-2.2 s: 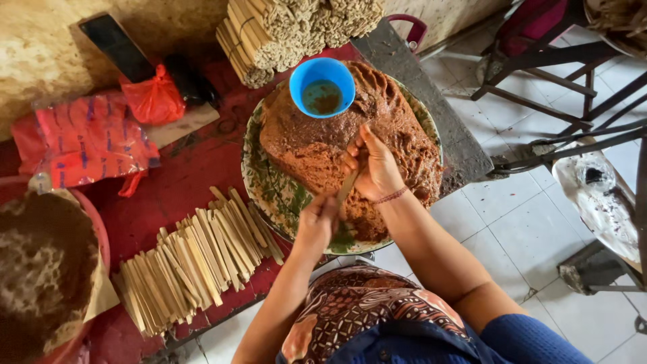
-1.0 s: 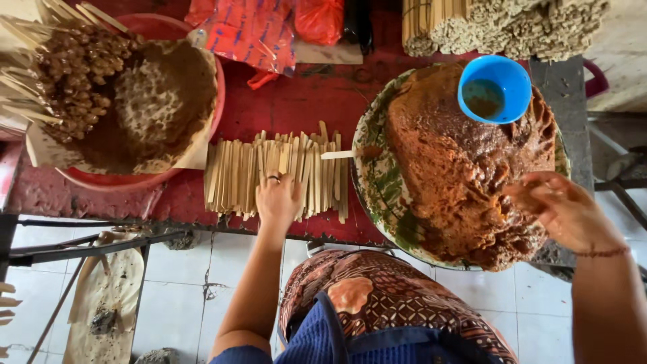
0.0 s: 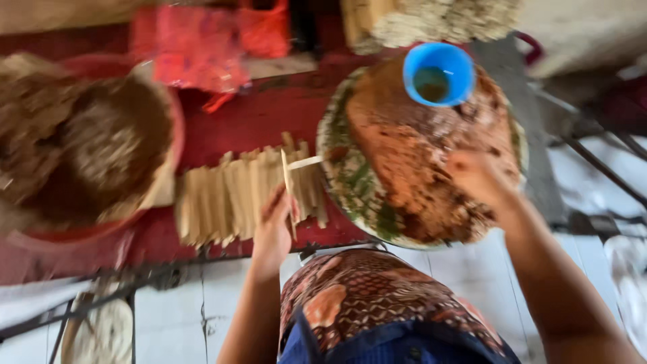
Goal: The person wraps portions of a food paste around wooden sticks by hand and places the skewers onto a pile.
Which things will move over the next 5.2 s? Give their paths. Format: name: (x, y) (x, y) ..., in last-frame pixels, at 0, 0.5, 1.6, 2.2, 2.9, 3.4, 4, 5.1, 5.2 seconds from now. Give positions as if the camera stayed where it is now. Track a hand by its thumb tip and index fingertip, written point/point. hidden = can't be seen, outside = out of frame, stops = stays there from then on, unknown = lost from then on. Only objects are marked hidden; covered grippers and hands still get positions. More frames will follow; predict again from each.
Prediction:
flat wooden skewer with paste: (288, 190) (384, 183) (431, 160) (430, 169) (354, 166) (311, 155) stops
left hand: (287, 195)/(292, 184) (374, 204)/(376, 196) (414, 173)/(422, 160) (417, 181)/(415, 185) (351, 175)/(351, 163) (297, 165)/(299, 158) (258, 199)/(250, 197) (394, 194)/(398, 189) (400, 193)/(402, 191)
right hand: (450, 171)/(448, 168) (448, 142)/(435, 138) (494, 144)/(440, 126) (470, 132)/(448, 128) (423, 158)/(432, 151) (424, 192)/(422, 179) (501, 139)/(475, 162) (426, 148)/(423, 133) (438, 149)/(427, 131)

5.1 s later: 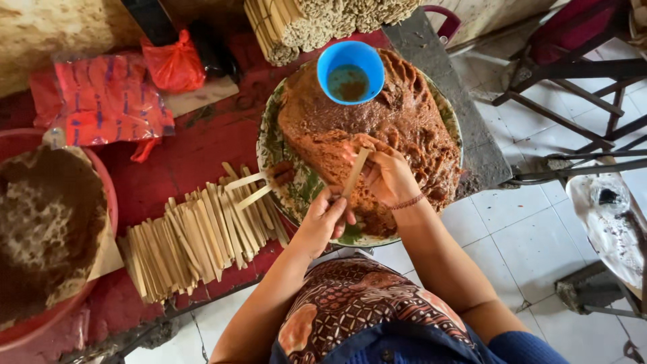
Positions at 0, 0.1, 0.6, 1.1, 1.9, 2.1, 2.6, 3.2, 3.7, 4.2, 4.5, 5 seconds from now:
flat wooden skewer with paste: (353, 179) (359, 176) (365, 163) (375, 169) (376, 179) (365, 165) (275, 191) (255, 176) stops
flat wooden skewer with paste: hidden hidden hidden hidden hidden hidden hidden hidden hidden (264, 201) (361, 176) (379, 171)
left hand: (344, 199)/(348, 193) (350, 197)/(353, 193) (357, 183)/(357, 183) (365, 180)/(371, 182) (364, 182)/(366, 190) (361, 179)/(361, 169) (272, 209)/(280, 194) (209, 242)/(208, 244) (215, 234)/(211, 237) (270, 224)/(274, 222) (350, 196)/(353, 192) (371, 182)/(375, 182)
right hand: (361, 149)/(357, 134) (372, 148)/(359, 132) (371, 141)/(368, 119) (421, 108)/(396, 131) (410, 112)/(399, 137) (391, 119)/(382, 136) (388, 189)/(390, 180) (442, 131)/(421, 143) (398, 156)/(398, 164) (405, 136)/(402, 138) (384, 145)/(376, 132) (389, 136)/(382, 124)

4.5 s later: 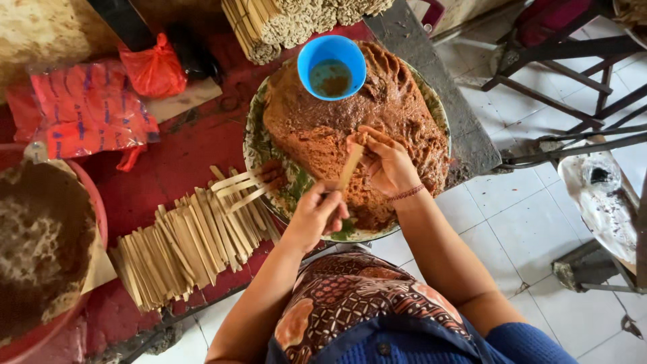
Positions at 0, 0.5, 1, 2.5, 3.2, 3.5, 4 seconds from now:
flat wooden skewer with paste: (347, 172) (365, 165) (365, 155) (274, 231) (256, 208) stops
left hand: (337, 193)/(341, 188) (357, 177)/(361, 176) (348, 175)/(358, 160) (275, 242)/(279, 226) (179, 240)/(183, 237) (184, 250)/(185, 256) (142, 262)/(148, 262)
right hand: (367, 138)/(359, 126) (372, 129)/(365, 117) (419, 122)/(365, 117) (332, 57)/(326, 56) (386, 174)/(387, 170) (400, 171)/(396, 169) (395, 142)/(389, 134)

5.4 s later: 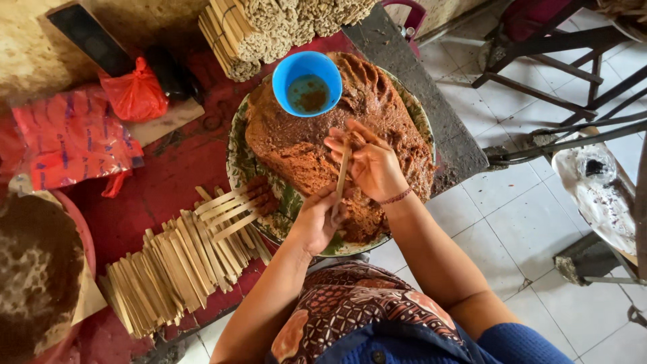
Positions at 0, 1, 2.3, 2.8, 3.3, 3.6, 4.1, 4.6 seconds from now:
flat wooden skewer with paste: (343, 174) (332, 185) (230, 199) stops
flat wooden skewer with paste: hidden hidden hidden (140, 271) (276, 213) (341, 201) (345, 187) (360, 179)
left hand: (339, 194)/(344, 185) (322, 204)/(323, 202) (186, 271)/(178, 266) (143, 279)/(147, 279) (278, 224)/(266, 204) (337, 216)/(338, 200) (341, 199)/(343, 192) (353, 200)/(359, 182)
right hand: (351, 150)/(346, 123) (363, 124)/(343, 144) (397, 156)/(391, 150) (369, 165)/(371, 157) (358, 135)/(343, 139) (353, 153)/(346, 140) (365, 147)/(346, 131) (409, 141)/(353, 138)

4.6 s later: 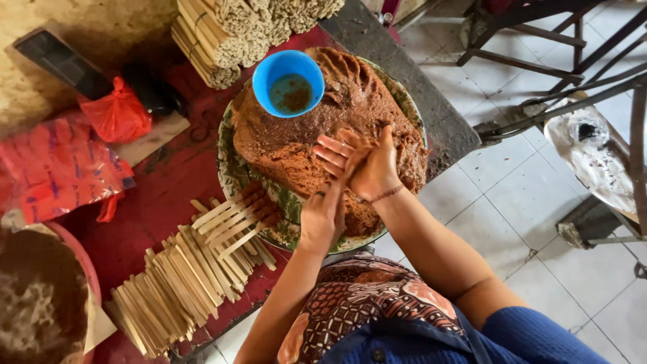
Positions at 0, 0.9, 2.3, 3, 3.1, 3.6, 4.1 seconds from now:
flat wooden skewer with paste: (347, 172) (310, 178) hidden hidden hidden hidden hidden
bunch of paste-wrapped skewers: hidden hidden (237, 196) (227, 188) stops
left hand: (343, 194)/(347, 176) (307, 191)/(311, 174) (194, 205)/(190, 203) (160, 325)/(157, 322) (178, 305)/(189, 302) (203, 259)/(196, 266) (192, 267)/(195, 269)
right hand: (390, 128)/(335, 133) (322, 125)/(311, 131) (372, 154)/(360, 150) (346, 203)/(332, 194) (361, 186)/(356, 193) (364, 120)/(376, 134) (347, 169)/(345, 164)

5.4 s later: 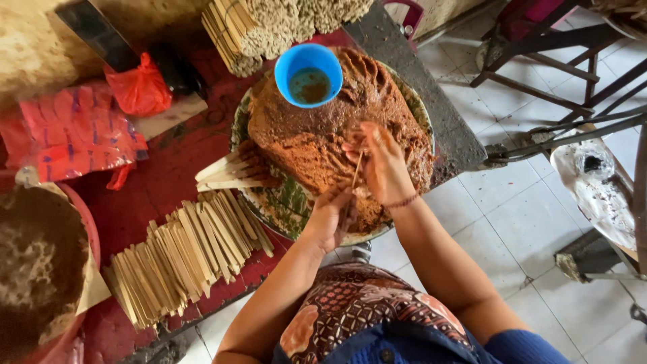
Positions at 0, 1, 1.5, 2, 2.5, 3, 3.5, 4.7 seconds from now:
flat wooden skewer with paste: (355, 179) (359, 172) (351, 170) (279, 205) (258, 202) (252, 207) stops
flat wooden skewer: hidden hidden hidden hidden hidden hidden (188, 233) (352, 182)
left hand: (351, 190)/(353, 186) (347, 177)/(357, 186) (345, 185)/(348, 183) (277, 220)/(277, 206) (251, 214)/(253, 208) (206, 242)/(197, 244) (191, 247)/(189, 242) (344, 197)/(345, 186)
right hand: (371, 129)/(359, 124) (389, 111)/(376, 133) (381, 115)/(359, 125) (369, 193)/(364, 181) (391, 191)/(378, 184) (383, 138)/(402, 148) (377, 165)/(375, 171) (379, 135)/(360, 134)

